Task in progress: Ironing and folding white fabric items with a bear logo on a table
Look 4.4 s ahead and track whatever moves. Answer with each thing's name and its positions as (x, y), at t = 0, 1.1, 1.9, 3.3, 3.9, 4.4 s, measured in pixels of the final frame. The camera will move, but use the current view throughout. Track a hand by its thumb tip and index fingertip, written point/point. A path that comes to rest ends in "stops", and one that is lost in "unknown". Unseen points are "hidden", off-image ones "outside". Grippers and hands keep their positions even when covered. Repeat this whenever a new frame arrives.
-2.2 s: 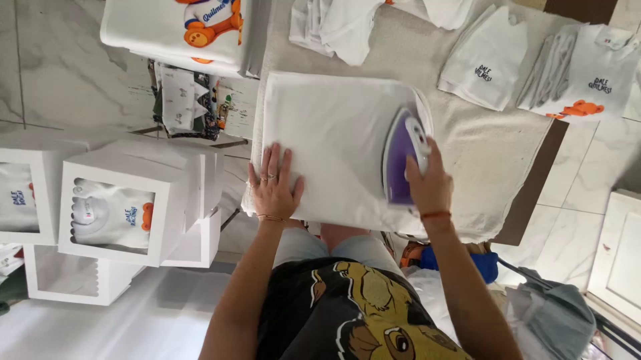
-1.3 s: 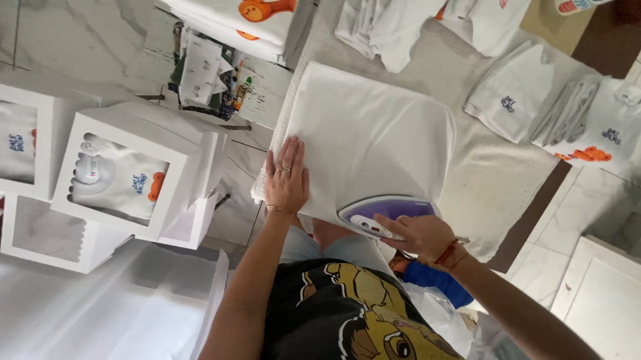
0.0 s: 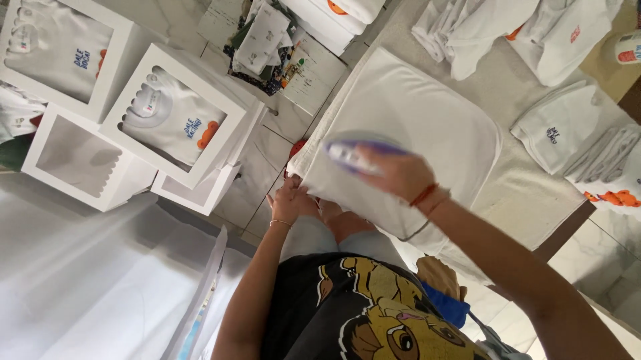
purple and white iron: (371, 160) (470, 201) (422, 104) (537, 265) stops
white blanket with bear print: (401, 145) (401, 145) (401, 145) (404, 165) (434, 210) (566, 213)
left hand: (307, 188)/(302, 186) (306, 186)/(301, 186) (306, 186)/(298, 187) (314, 202)/(302, 195) (344, 226)/(353, 214) (513, 187)/(548, 133)
right hand: (357, 169)/(354, 148) (476, 193)/(495, 190) (414, 100)/(425, 75) (447, 251)/(450, 247) (485, 273)/(474, 244) outside

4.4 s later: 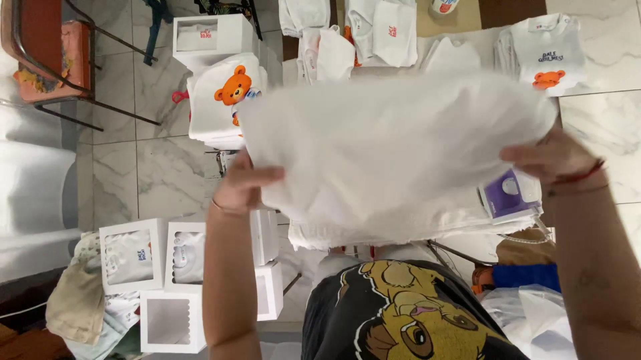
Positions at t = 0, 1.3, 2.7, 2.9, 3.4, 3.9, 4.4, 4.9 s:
purple and white iron: (509, 188) (496, 177) (395, 184) (381, 213) (339, 240) (324, 200) (422, 194) (405, 127)
white blanket with bear print: (396, 150) (365, 151) stops
left hand: (282, 175)/(293, 139) (315, 241)/(310, 239) (314, 256)/(314, 256) (313, 252)/(311, 255) (310, 263)/(312, 263) (312, 262)/(313, 261) (310, 258)/(308, 254) (309, 195)/(303, 183)
right hand: (502, 156)/(489, 129) (495, 170)/(523, 160) (392, 193)/(389, 172) (382, 231)/(363, 217) (333, 260)/(319, 243) (314, 208)/(313, 187) (417, 182)/(434, 175) (406, 110)/(413, 107)

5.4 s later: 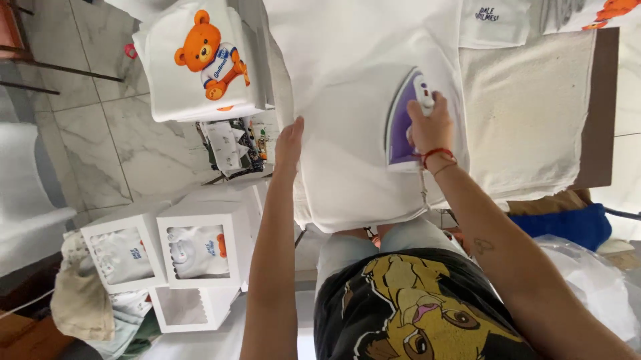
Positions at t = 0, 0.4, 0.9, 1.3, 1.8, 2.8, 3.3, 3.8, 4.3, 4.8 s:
purple and white iron: (411, 120) (337, 157) (522, 142) (549, 134) (549, 134) (423, 129) (384, 175) (345, 206) (449, 129) (548, 135)
white blanket with bear print: (371, 105) (373, 97) (369, 101) (380, 99) (388, 135) (368, 115) (368, 115) (368, 115) (368, 115) (371, 120)
left hand: (301, 116)/(300, 124) (281, 65)/(274, 70) (318, 139)/(304, 142) (337, 165)/(331, 156) (333, 234)/(325, 244) (290, 107)/(283, 109) (290, 111)/(285, 115) (294, 107)/(285, 113) (284, 110)/(283, 119) (311, 231)/(308, 224)
right hand: (401, 103)/(426, 94) (316, 166)/(319, 143) (534, 127)/(553, 118) (454, 129)/(463, 138) (485, 206)/(495, 210) (407, 134)/(416, 114) (363, 177)/(353, 156) (330, 230)/(319, 219) (444, 114)/(463, 99) (532, 155)/(542, 161)

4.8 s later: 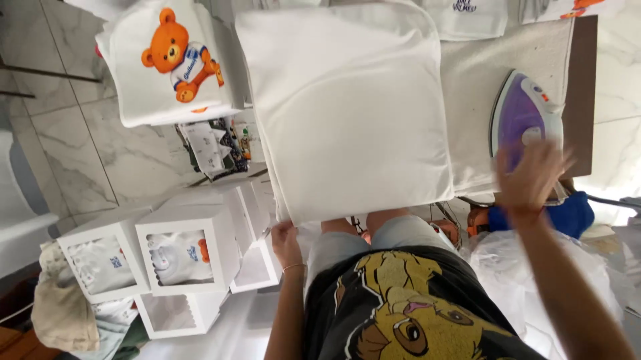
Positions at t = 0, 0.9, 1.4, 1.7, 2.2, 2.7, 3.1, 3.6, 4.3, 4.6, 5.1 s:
purple and white iron: (527, 122) (527, 122) (527, 122) (527, 122) (527, 122) (527, 122) (527, 122) (527, 122) (527, 122) (527, 122) (390, 193)
white blanket with bear print: (351, 115) (368, 188) (374, 231) (354, 160) (355, 151) (351, 149) (350, 148) (349, 149) (354, 150) (350, 147) (344, 140)
left hand: (294, 231)/(291, 224) (290, 317)/(298, 294) (282, 355)/(288, 325) (262, 168)/(254, 173) (280, 118)/(264, 120) (258, 102)/(244, 103) (251, 98)/(251, 101) (283, 196)/(286, 203) (289, 231)/(287, 237) (291, 237)/(283, 234) (291, 228)/(292, 235)
right hand: (510, 146)/(521, 152) (506, 283)/(499, 260) (519, 277)/(505, 242) (441, 117)/(420, 123) (409, 95)/(414, 89) (410, 72)/(412, 70) (407, 78)/(419, 74) (421, 135)/(433, 136) (439, 202)/(454, 194) (541, 151)/(575, 134) (378, 214)/(377, 185)

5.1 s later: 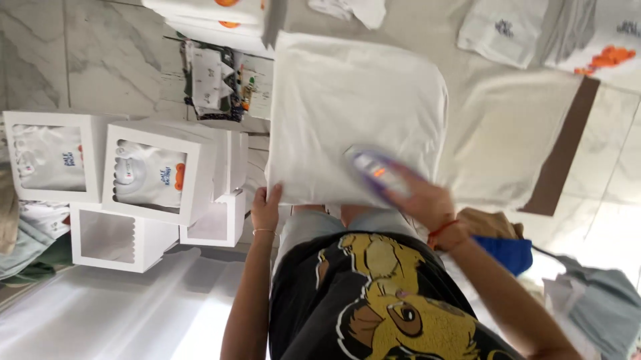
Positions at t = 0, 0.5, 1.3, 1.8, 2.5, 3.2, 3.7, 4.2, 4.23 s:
purple and white iron: (386, 180) (406, 109) (342, 184) (330, 113) (318, 126) (469, 151) (511, 151) stops
white blanket with bear print: (356, 122) (356, 122) (356, 122) (356, 122) (356, 122) (356, 122) (359, 123) (377, 144) (375, 141)
left hand: (278, 186)/(275, 195) (278, 190)/(267, 192) (273, 200)/(276, 201) (265, 198)/(265, 197) (272, 198)/(272, 198) (273, 188)/(270, 192) (279, 180)/(284, 168) (271, 129)/(281, 129) (276, 117)/(285, 116)
right hand: (380, 187)/(385, 162) (397, 109)/(410, 81) (334, 205)/(319, 179) (312, 118)/(318, 90) (307, 132)/(308, 105) (472, 145)/(494, 131) (430, 199)/(415, 181) (461, 151)/(467, 143) (463, 143)/(469, 137)

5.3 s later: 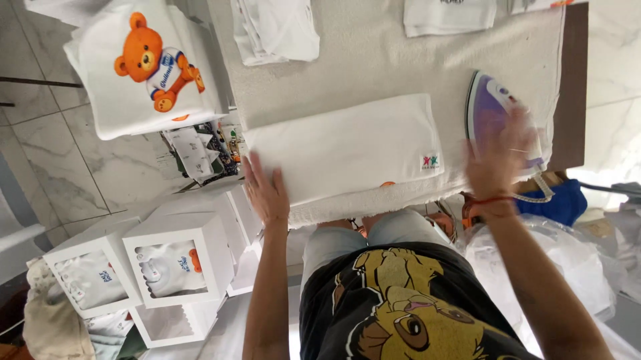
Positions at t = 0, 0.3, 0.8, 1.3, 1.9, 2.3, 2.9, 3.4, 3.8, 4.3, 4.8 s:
purple and white iron: (501, 122) (496, 128) (379, 121) (386, 139) (285, 175) (438, 135) (491, 125) stops
white blanket with bear print: (346, 148) (346, 148) (346, 148) (346, 148) (346, 148) (347, 148) (300, 135) (364, 148) stops
left hand: (276, 169)/(251, 153) (261, 190)/(264, 195) (299, 149)/(284, 125) (282, 147)/(268, 127) (212, 172)/(209, 164) (271, 198)/(262, 200) (252, 190)/(253, 148) (416, 231)/(419, 210) (325, 125)/(323, 118) (338, 119)/(322, 107) (322, 107)/(312, 103)
right hand: (468, 138)/(495, 111) (497, 131)/(523, 112) (373, 126)/(387, 95) (377, 147)/(396, 120) (266, 191)/(261, 161) (442, 135)/(461, 113) (458, 134)/(480, 109) (465, 133)/(442, 141) (425, 170)/(430, 150) (441, 170)/(449, 161) (439, 167)/(448, 159)

